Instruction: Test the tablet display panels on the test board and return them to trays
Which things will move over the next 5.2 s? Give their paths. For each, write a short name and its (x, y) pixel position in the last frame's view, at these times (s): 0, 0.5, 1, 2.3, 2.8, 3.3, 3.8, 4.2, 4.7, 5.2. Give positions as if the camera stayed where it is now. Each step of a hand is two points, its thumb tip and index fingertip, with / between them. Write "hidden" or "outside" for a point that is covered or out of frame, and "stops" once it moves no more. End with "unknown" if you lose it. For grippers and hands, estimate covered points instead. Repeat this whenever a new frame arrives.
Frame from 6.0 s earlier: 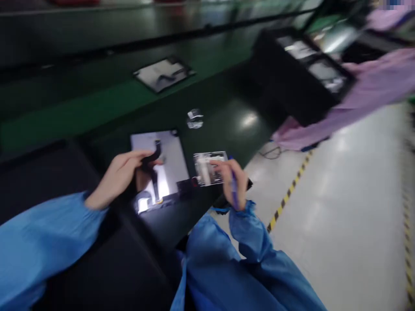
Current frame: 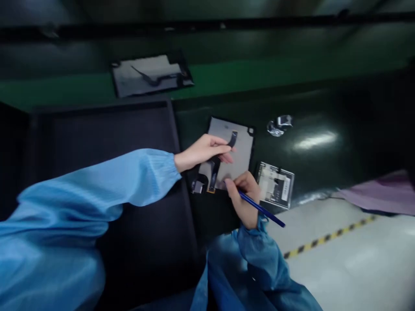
tablet display panel: (227, 157) (226, 158) (227, 158) (229, 160) (233, 161) (230, 160) (231, 160) (232, 160) (231, 160) (234, 163)
blue pen: (258, 207) (253, 203) (273, 188) (280, 189) (281, 189) (280, 189) (278, 188) (276, 187) (275, 186) (291, 191)
left hand: (236, 148)/(238, 152) (233, 149)/(236, 154) (235, 152)/(234, 162) (251, 178)/(251, 177) (258, 181)/(255, 179) (253, 180)/(252, 179) (254, 181)/(252, 180) (254, 179)/(252, 180) (253, 180)/(252, 180) (254, 177)/(253, 164)
right hand: (227, 178)/(235, 188) (225, 180)/(234, 194) (254, 167)/(255, 170) (275, 175)/(273, 167) (276, 175)/(274, 168) (275, 175)/(273, 169) (273, 176)/(272, 169) (271, 176)/(272, 169) (267, 179)/(271, 169) (268, 182)/(282, 166)

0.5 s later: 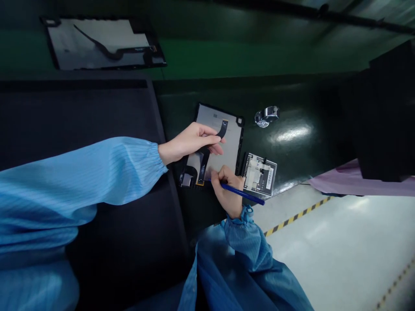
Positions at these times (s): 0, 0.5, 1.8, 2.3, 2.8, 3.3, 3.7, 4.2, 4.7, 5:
tablet display panel: (215, 149) (217, 148) (217, 151) (222, 152) (219, 151) (220, 151) (221, 150) (220, 150) (223, 154) (219, 157)
blue pen: (241, 193) (261, 177) (265, 178) (266, 178) (266, 178) (263, 177) (262, 177) (261, 175) (275, 179) (246, 184)
left hand: (222, 139)/(225, 144) (224, 142)/(223, 152) (239, 168)/(239, 168) (246, 171)/(243, 170) (240, 171)/(239, 169) (242, 171)/(240, 170) (242, 170)/(240, 170) (241, 170)/(239, 170) (242, 168)/(241, 155) (200, 157)/(193, 137)
right hand: (214, 171)/(223, 186) (244, 158)/(244, 160) (261, 165)/(260, 157) (262, 165)/(261, 158) (262, 165)/(259, 159) (260, 166)/(259, 159) (258, 166)/(259, 159) (254, 169)/(258, 159) (255, 172)/(268, 156) (225, 199)/(247, 154)

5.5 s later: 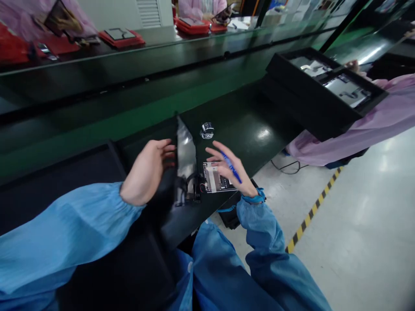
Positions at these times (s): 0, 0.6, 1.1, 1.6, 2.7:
tablet display panel: (184, 164) (179, 185) (171, 181) hidden (173, 163)
blue pen: (230, 166) (224, 171) (234, 178) (229, 178) (202, 178)
left hand: (170, 142)/(178, 139) (154, 164)/(165, 159) (144, 166)/(155, 163) unknown
right hand: (214, 168)/(212, 140) (208, 161)/(202, 154) (226, 167)/(224, 171) (225, 166)/(223, 172) (183, 173)/(210, 143)

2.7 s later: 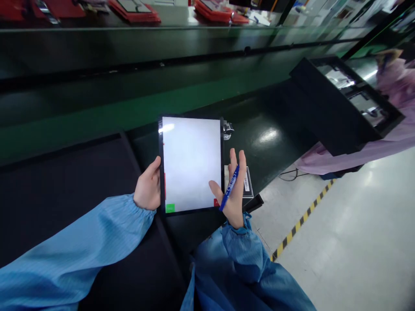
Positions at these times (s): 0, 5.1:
tablet display panel: (192, 164) (194, 183)
blue pen: (230, 187) (227, 129)
left hand: (162, 156)/(179, 155) (171, 161)/(185, 163)
right hand: (208, 179)/(241, 150) (215, 122)/(206, 117)

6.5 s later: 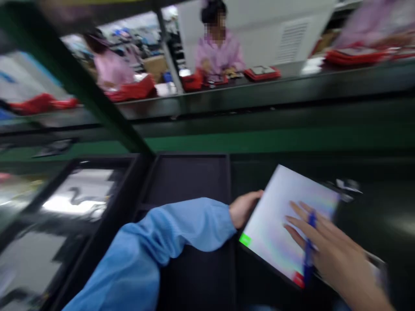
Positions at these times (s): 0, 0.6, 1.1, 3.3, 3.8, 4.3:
tablet display panel: (290, 225) (281, 222) (279, 222) (238, 137) (204, 130) (199, 140)
blue pen: hidden (396, 310) (375, 291) hidden (398, 293) (352, 212)
left hand: (263, 195)/(278, 201) (258, 196)/(271, 200) (257, 195)/(271, 200) (220, 134)/(222, 133) (215, 140)/(215, 133) (205, 141)/(207, 141)

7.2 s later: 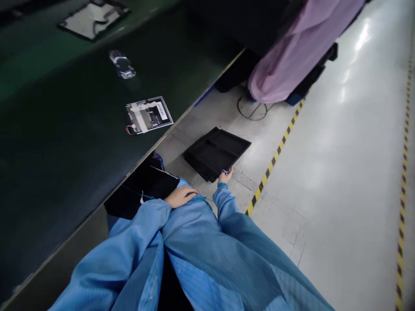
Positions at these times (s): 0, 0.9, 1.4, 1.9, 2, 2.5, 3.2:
blue pen: (225, 171) hidden hidden (94, 190) (17, 240) (47, 167) (57, 154)
empty black foam tray: (219, 151) (207, 149) (200, 147) stops
left hand: (197, 194)/(199, 195) (195, 188)/(199, 189) (111, 218)/(116, 200) outside outside (107, 221)/(106, 229) (3, 239)/(31, 235)

